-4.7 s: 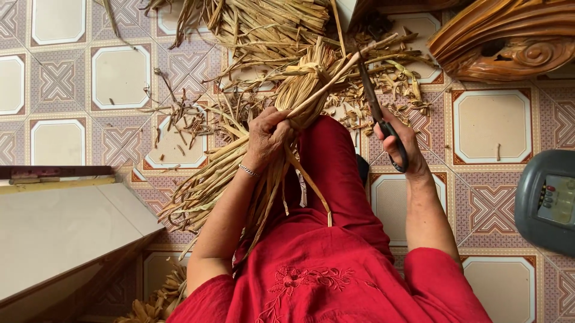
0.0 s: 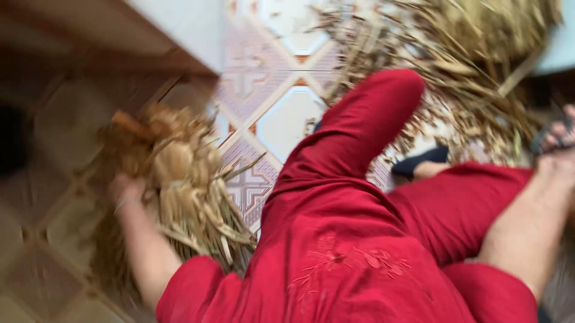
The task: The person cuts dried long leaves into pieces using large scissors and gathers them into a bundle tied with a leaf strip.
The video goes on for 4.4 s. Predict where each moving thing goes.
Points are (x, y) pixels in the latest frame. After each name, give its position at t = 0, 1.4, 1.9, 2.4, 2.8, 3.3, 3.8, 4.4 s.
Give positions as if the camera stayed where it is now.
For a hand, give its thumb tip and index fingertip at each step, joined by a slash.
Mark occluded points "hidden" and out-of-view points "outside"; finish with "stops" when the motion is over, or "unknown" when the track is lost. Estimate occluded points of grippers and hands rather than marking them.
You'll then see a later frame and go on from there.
large black-handled scissors: (548, 139) outside outside outside outside outside outside (560, 156)
tied bundle of dried leaves: (180, 193) (289, 125) stops
bunch of long dried leaves: hidden (446, 82) (470, 101) (438, 113) (431, 123) (448, 73) (457, 71) (561, 95)
left hand: (143, 182)/(131, 177) (410, 115)/(415, 113) (484, 111)/(509, 103) (446, 122)/(442, 119) (437, 120)/(434, 111) (444, 83)/(456, 72) (467, 78)/(467, 73) outside/(565, 116)
right hand: outside outside outside outside outside outside outside (559, 161)/(548, 148)

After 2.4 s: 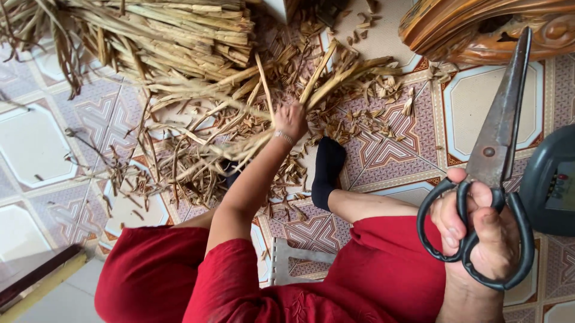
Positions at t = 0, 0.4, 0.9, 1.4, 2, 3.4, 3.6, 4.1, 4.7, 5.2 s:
large black-handled scissors: (488, 169) (469, 180) (459, 168) (452, 172) (347, 183) (321, 223) (317, 229) (311, 232) (310, 228) (355, 196)
bunch of long dried leaves: (287, 117) (283, 157) (247, 96) (242, 101) (269, 159) (268, 215) (270, 214) (265, 211) (271, 207) (221, 221)
left hand: (300, 118)/(295, 115) (282, 149)/(273, 145) (255, 104)/(250, 84) (257, 91)/(251, 88) (295, 154)/(301, 156) (275, 203)/(284, 198) (271, 199)/(283, 204) (260, 195)/(271, 207) (270, 191)/(280, 206) (236, 207)/(240, 209)
right hand: (491, 214)/(456, 180) (472, 215)/(445, 193) (462, 206)/(438, 181) (437, 208)/(427, 178) (348, 201)/(336, 176) (328, 251)/(317, 206) (322, 261)/(312, 212) (315, 263)/(307, 214) (311, 258)/(309, 210) (356, 214)/(338, 199)

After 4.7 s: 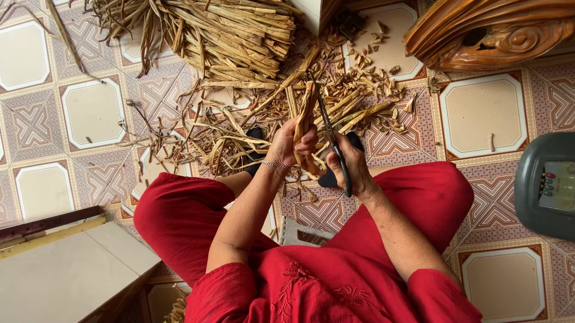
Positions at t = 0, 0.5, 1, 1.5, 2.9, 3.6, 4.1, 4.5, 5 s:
large black-handled scissors: (331, 136) (367, 117) (417, 108) (436, 105) (337, 133) (391, 116) (389, 111) (362, 120) (336, 131)
bunch of long dried leaves: (301, 124) (267, 110) (268, 129) (297, 145) (302, 118) (260, 104) (267, 149) (295, 124) (302, 116)
left hand: (301, 113)/(308, 125) (281, 101)/(281, 110) (308, 118)/(304, 122) (337, 134)/(341, 127) (316, 114)/(318, 119) (270, 89)/(265, 80) (303, 157)/(302, 152) (308, 125)/(304, 122) (317, 117)/(316, 120)
right hand: (331, 153)/(330, 130) (368, 126)/(353, 127) (427, 112)/(397, 111) (441, 110)/(417, 110) (337, 146)/(332, 132) (399, 112)/(376, 119) (397, 109)/(375, 115) (361, 124)/(351, 126) (336, 140)/(334, 134)

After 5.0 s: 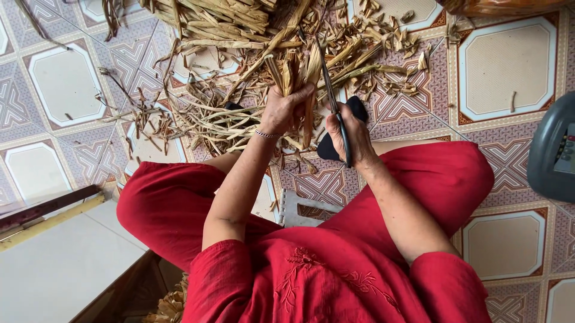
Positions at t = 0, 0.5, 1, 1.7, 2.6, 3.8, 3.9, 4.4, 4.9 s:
large black-handled scissors: (333, 104) (392, 80) (430, 72) (379, 77) (343, 88) (333, 118) (333, 117) (341, 114) (332, 112)
bunch of long dried leaves: (293, 88) (288, 77) (276, 111) (326, 111) (292, 84) (307, 110) (307, 109) (280, 88) (293, 93)
left hand: (311, 88)/(309, 92) (304, 74)/(301, 73) (319, 103)/(318, 95) (329, 124)/(332, 114) (309, 82)/(310, 68) (326, 124)/(330, 97) (327, 124)/(331, 102) (300, 87)/(297, 78) (319, 103)/(313, 85)
right hand: (332, 117)/(331, 106) (394, 86)/(371, 91) (443, 75)/(407, 77) (360, 86)/(368, 75) (328, 110)/(337, 94) (316, 127)/(319, 117) (317, 126)/(321, 117) (342, 127)/(330, 103) (329, 132)/(331, 108)

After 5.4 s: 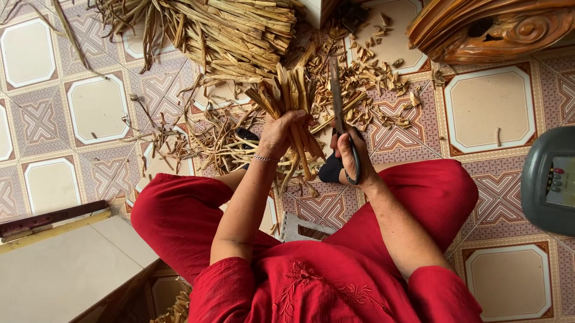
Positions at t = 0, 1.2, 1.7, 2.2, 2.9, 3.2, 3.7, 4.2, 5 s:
large black-handled scissors: (341, 124) (332, 127) (330, 130) (390, 113) (421, 103) (404, 104) (363, 109) (337, 119) (356, 111)
bunch of long dried leaves: (287, 109) (293, 111) (293, 112) (124, 82) (280, 137) (284, 130) (289, 132) (305, 105) (274, 99)
left hand: (300, 111)/(304, 110) (314, 116)/(309, 110) (311, 113)/(309, 106) (175, 75)/(139, 52) (326, 133)/(330, 129) (320, 123)/(332, 109) (323, 143)/(328, 117) (323, 106)/(325, 105) (284, 86)/(273, 80)
right hand: (344, 136)/(331, 123) (333, 145)/(332, 120) (332, 142)/(329, 137) (404, 112)/(374, 117) (438, 105)/(403, 107) (410, 104)/(385, 111) (363, 112)/(354, 119) (337, 129)/(336, 135) (359, 111)/(344, 121)

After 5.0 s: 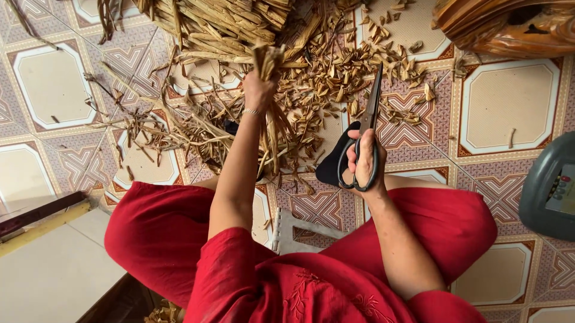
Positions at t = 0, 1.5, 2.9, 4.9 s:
large black-handled scissors: (367, 130) (405, 125) (335, 143) (375, 132)
bunch of long dried leaves: (267, 90) (304, 126) (281, 133) hidden
left hand: (279, 76)/(266, 65) (327, 139)/(321, 117) (296, 133)/(292, 123) (201, 128)/(191, 118)
right hand: (371, 134)/(351, 137) (377, 132)/(384, 131) (330, 162)/(330, 143) (395, 134)/(364, 131)

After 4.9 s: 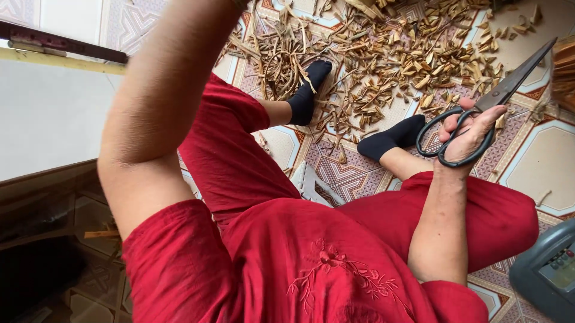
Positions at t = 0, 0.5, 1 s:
large black-handled scissors: (481, 108) (462, 90) (431, 83)
bunch of long dried leaves: hidden (262, 87) (325, 9)
left hand: (302, 34)/(298, 19) (291, 93)/(290, 92) (334, 27)/(341, 6)
right hand: (507, 113)/(464, 105) (479, 90)/(445, 92) (398, 97)/(415, 80)

